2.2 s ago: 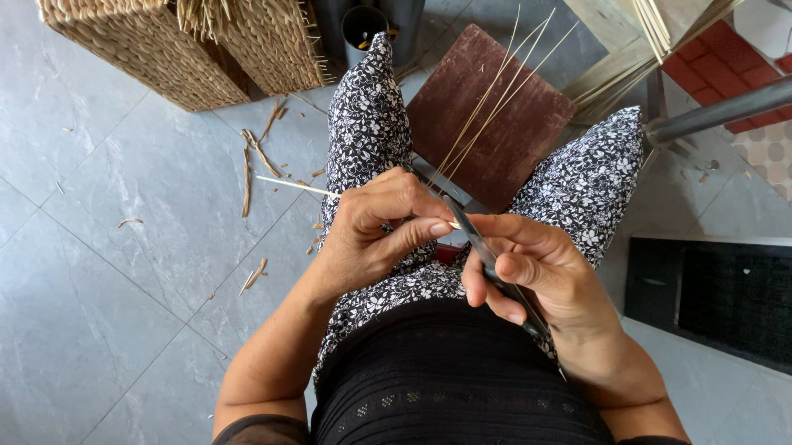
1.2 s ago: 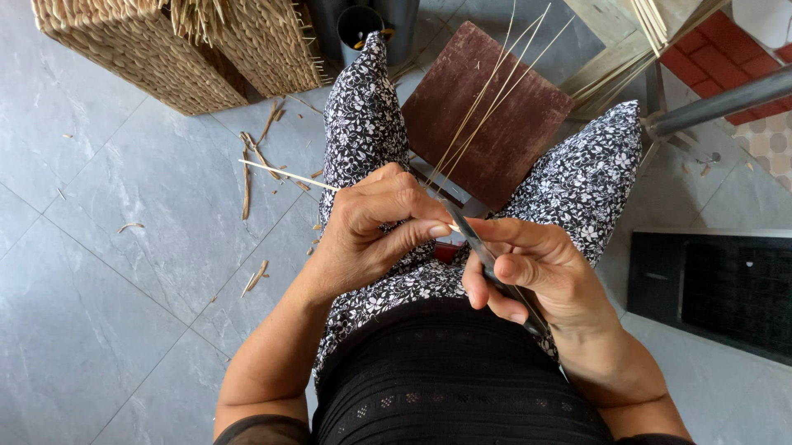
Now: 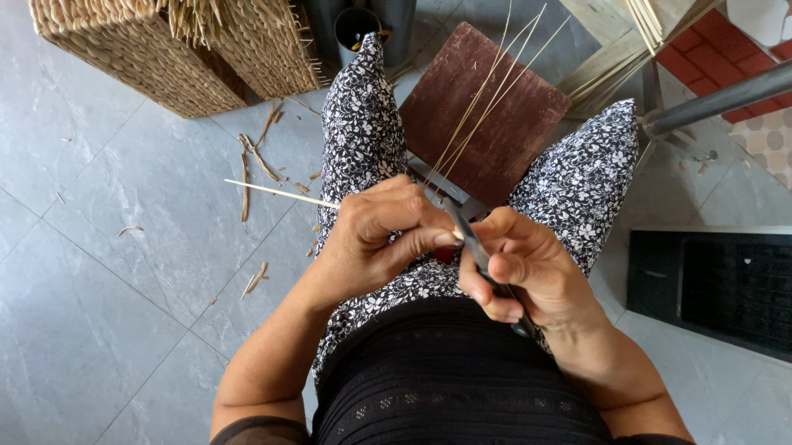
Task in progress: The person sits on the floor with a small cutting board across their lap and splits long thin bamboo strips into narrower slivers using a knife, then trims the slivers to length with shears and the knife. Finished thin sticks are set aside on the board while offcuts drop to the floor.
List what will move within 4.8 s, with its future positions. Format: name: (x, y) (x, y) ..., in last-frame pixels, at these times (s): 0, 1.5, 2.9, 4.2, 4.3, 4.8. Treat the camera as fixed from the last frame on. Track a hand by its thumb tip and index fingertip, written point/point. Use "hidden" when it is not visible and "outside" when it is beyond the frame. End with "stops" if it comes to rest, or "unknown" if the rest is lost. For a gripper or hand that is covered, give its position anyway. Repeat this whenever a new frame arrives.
black-handled knife: (483, 262) (458, 250) hidden (497, 170) stops
long bamboo strip: (332, 205) (345, 224) (517, 167) (502, 81) (503, 80) (505, 69)
left hand: (453, 239)/(451, 230) (440, 242)/(433, 237) (365, 300)/(340, 304) (455, 217)/(459, 212) (455, 218)/(460, 212) (456, 200)/(452, 192)
right hand: (504, 258)/(476, 234) (475, 244)/(460, 232) (671, 61)/(687, 36) (484, 152)/(479, 162) (485, 152)/(481, 161) (478, 151)/(473, 161)

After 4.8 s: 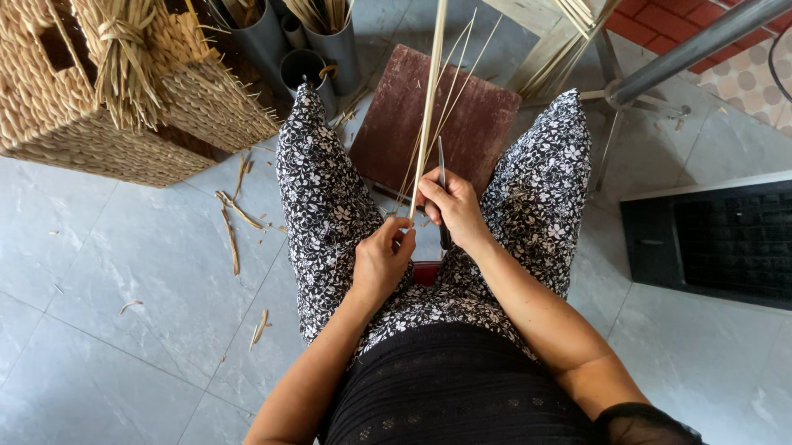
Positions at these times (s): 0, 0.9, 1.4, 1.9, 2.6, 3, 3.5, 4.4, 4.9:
black-handled knife: (443, 195) (482, 189) (440, 241) (438, 241) (375, 295) (357, 321) (359, 320) (363, 319) (369, 304)
long bamboo strip: (429, 99) (357, 124) (231, 240) (267, 300) (235, 327) (240, 328) (243, 330) (249, 328) (281, 306)
left hand: (413, 233)/(407, 226) (403, 226)/(402, 222) (372, 242)/(371, 238) (388, 300)/(382, 278) (304, 284)/(289, 268) (320, 287)/(303, 268) (327, 288)/(308, 270) (332, 286)/(315, 270) (329, 291)/(321, 272)
right hand: (424, 181)/(422, 191) (480, 129)/(483, 127) (424, 251)/(412, 233) (408, 242)/(408, 237) (372, 278)/(341, 240) (356, 298)/(326, 258) (356, 297)/(327, 265) (361, 296)/(335, 268) (367, 280)/(348, 257)

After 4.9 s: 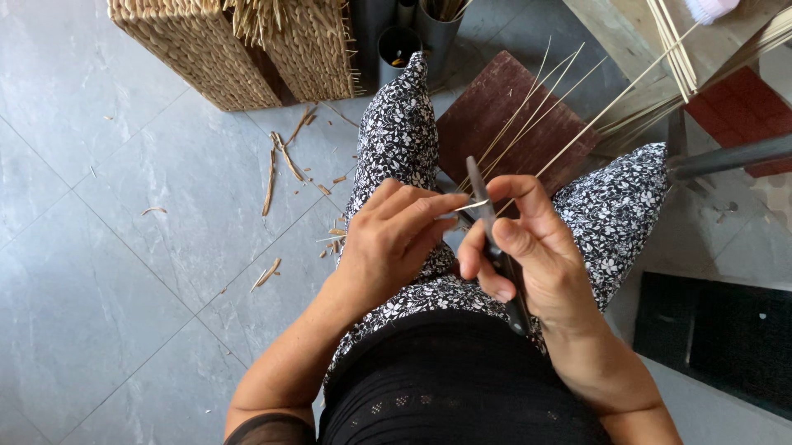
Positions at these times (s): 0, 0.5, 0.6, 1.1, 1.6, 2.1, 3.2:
black-handled knife: (495, 244) (472, 227) (450, 253) (455, 246) (552, 162) (674, 97) (540, 194)
long bamboo strip: (402, 222) (441, 198) (443, 169) (470, 124) (537, 159) (572, 178) (548, 131)
left hand: (448, 225)/(457, 201) (424, 219)/(416, 204) (424, 255)/(412, 242) (451, 276)/(450, 275) (449, 295)/(440, 314) (411, 316)/(396, 330) (483, 235)/(476, 249)
right hand: (506, 219)/(486, 196) (488, 235)/(464, 209) (464, 269)/(455, 243) (448, 262)/(455, 231) (534, 171)/(573, 116) (663, 98)/(721, 60) (528, 173)/(519, 178)

